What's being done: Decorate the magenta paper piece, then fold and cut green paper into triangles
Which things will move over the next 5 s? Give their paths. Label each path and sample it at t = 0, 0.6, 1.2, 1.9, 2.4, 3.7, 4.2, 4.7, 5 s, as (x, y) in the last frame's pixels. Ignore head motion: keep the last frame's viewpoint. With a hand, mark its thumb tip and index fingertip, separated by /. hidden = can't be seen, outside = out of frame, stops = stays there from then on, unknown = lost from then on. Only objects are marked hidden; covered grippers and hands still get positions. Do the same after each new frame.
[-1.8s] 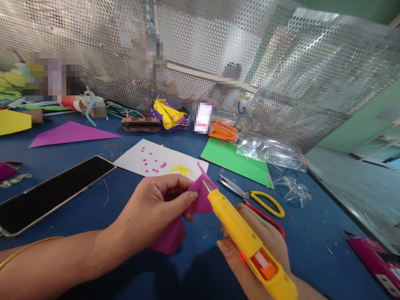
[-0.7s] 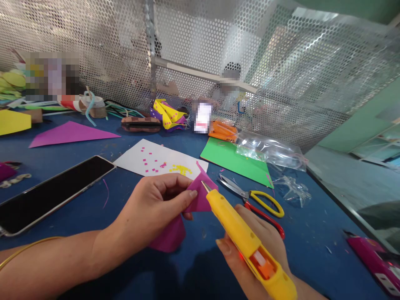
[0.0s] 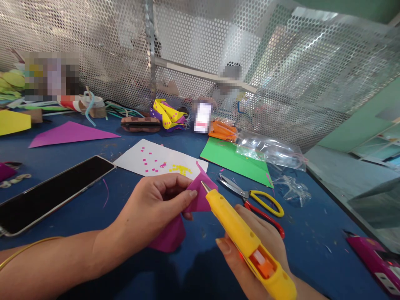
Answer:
magenta paper piece: (186, 208) (186, 208) (184, 211) (177, 202) (155, 171) (161, 179) (164, 184) (166, 192) (165, 195)
yellow hot glue gun: (249, 242) (248, 243) (276, 186) (298, 182) (299, 189) stops
small yellow paper square: hidden hidden hidden hidden hidden hidden (202, 159) (189, 168) (188, 167)
left hand: (201, 193)/(202, 198) (202, 193)/(201, 198) (204, 193)/(199, 200) (197, 179)/(192, 183) (173, 146)/(168, 144) (177, 156)/(174, 159) (182, 162)/(181, 161) (183, 175)/(184, 173) (186, 178)/(187, 179)
right hand: (219, 237)/(231, 246) (218, 240)/(225, 243) (247, 192)/(252, 191) (293, 186)/(296, 189) (277, 178)/(273, 175) (191, 173)/(191, 174) (205, 155)/(206, 155) (194, 164)/(191, 164) (189, 171)/(184, 173)

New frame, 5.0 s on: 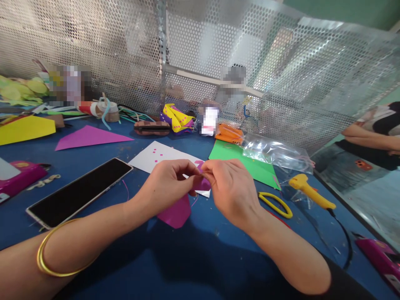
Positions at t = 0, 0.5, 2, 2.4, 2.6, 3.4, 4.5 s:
left hand: (204, 179)/(204, 180) (203, 169)/(202, 175) (206, 172)/(202, 173) stops
right hand: (206, 172)/(201, 174) (208, 168)/(208, 169) (209, 166)/(208, 168) (207, 169)/(207, 170) (207, 168)/(207, 171) (211, 163)/(211, 167) (205, 171)/(207, 170)

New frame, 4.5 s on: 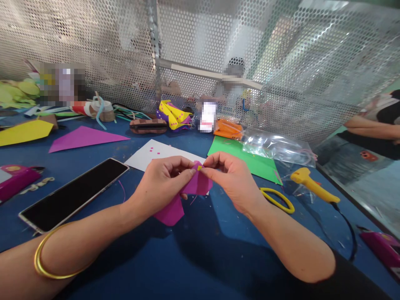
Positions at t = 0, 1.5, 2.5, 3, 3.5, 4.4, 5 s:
magenta paper piece: (184, 193) (191, 192) (192, 190) (198, 188) (196, 189) (192, 191) (191, 186)
small yellow paper square: (199, 168) (204, 182) (205, 181) (209, 182) (209, 181) (206, 182) (207, 164)
long translucent glue stick: hidden hidden outside (359, 178) (321, 181) (273, 183) (308, 230)
left hand: (203, 170)/(202, 171) (193, 184)/(190, 177) (196, 184)/(196, 173) (208, 192)/(208, 181) (205, 188)/(205, 179) (193, 184)/(190, 191) (201, 177)/(195, 179)
right hand: (201, 169)/(204, 168) (227, 129)/(229, 124) (353, 13)/(336, 9) (342, 183)/(348, 187) (312, 183)/(322, 184) (260, 179)/(260, 178) (303, 183)/(306, 185)

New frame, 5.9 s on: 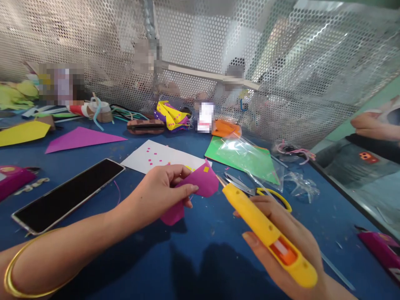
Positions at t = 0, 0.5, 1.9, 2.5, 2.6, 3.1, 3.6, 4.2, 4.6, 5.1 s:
yellow hot glue gun: (267, 233) (251, 235) stops
right hand: (245, 227)/(244, 215) (236, 233)/(236, 226) (237, 231)/(238, 228) (236, 230)/(239, 230) (236, 230)/(239, 230) (236, 231)/(240, 231) (236, 232)/(241, 231) (236, 231)/(242, 232) stops

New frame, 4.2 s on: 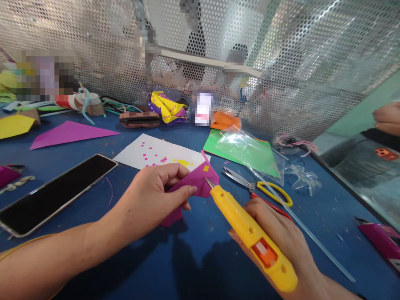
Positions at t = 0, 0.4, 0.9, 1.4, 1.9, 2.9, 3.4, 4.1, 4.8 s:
magenta paper piece: (189, 190) (190, 190) (189, 190) (189, 189) (189, 190) (188, 188) (188, 187) (174, 169) (164, 156)
yellow hot glue gun: (252, 237) (252, 236) (252, 236) (252, 237) (250, 239) (264, 240) (248, 244) (302, 168) (311, 179)
small yellow paper square: (206, 168) (206, 168) (206, 168) (205, 168) (205, 169) (204, 167) (203, 166) (189, 145) (173, 127)
left hand: (200, 188)/(195, 191) (200, 187)/(195, 190) (200, 187)/(195, 189) (201, 187)/(197, 189) (201, 186)/(196, 189) (201, 185)/(194, 189) (199, 184)/(195, 187) (189, 164)/(183, 162) (178, 146)/(173, 146)
right hand: (236, 229)/(242, 230) (236, 228)/(242, 230) (234, 226)/(243, 231) (235, 228)/(243, 231) (235, 231)/(241, 232) (240, 230)/(243, 221) (232, 241)/(230, 229) (296, 173)/(303, 176) (212, 169)/(208, 172)

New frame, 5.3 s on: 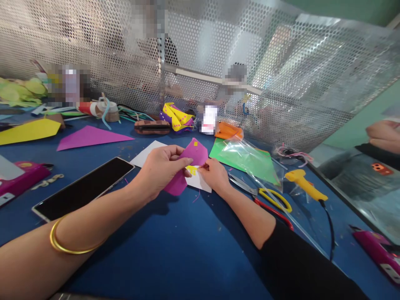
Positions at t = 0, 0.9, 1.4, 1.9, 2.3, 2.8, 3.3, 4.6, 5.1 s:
magenta paper piece: (186, 167) (189, 172) (189, 171) (189, 179) (190, 178) (190, 177) (190, 176) (187, 179) (187, 180)
small yellow paper square: (196, 143) (199, 150) (198, 147) (202, 154) (202, 154) (204, 153) (203, 152) (200, 158) (200, 159)
small yellow paper square: hidden hidden (211, 155) (200, 165) stops
left hand: (199, 158)/(193, 159) (201, 167)/(198, 162) (195, 160)/(188, 151) (202, 169)/(201, 170) (200, 167)/(199, 172) (202, 165)/(201, 170) (202, 167)/(201, 170) (202, 169)/(201, 171) (204, 168)/(200, 173)
right hand: (201, 169)/(200, 170) (205, 165)/(202, 166) (215, 153)/(216, 151) (207, 163)/(203, 164) (207, 162)/(201, 162) (206, 162)/(205, 164) (209, 160)/(207, 166) (209, 163)/(205, 166) (207, 164)/(205, 167)

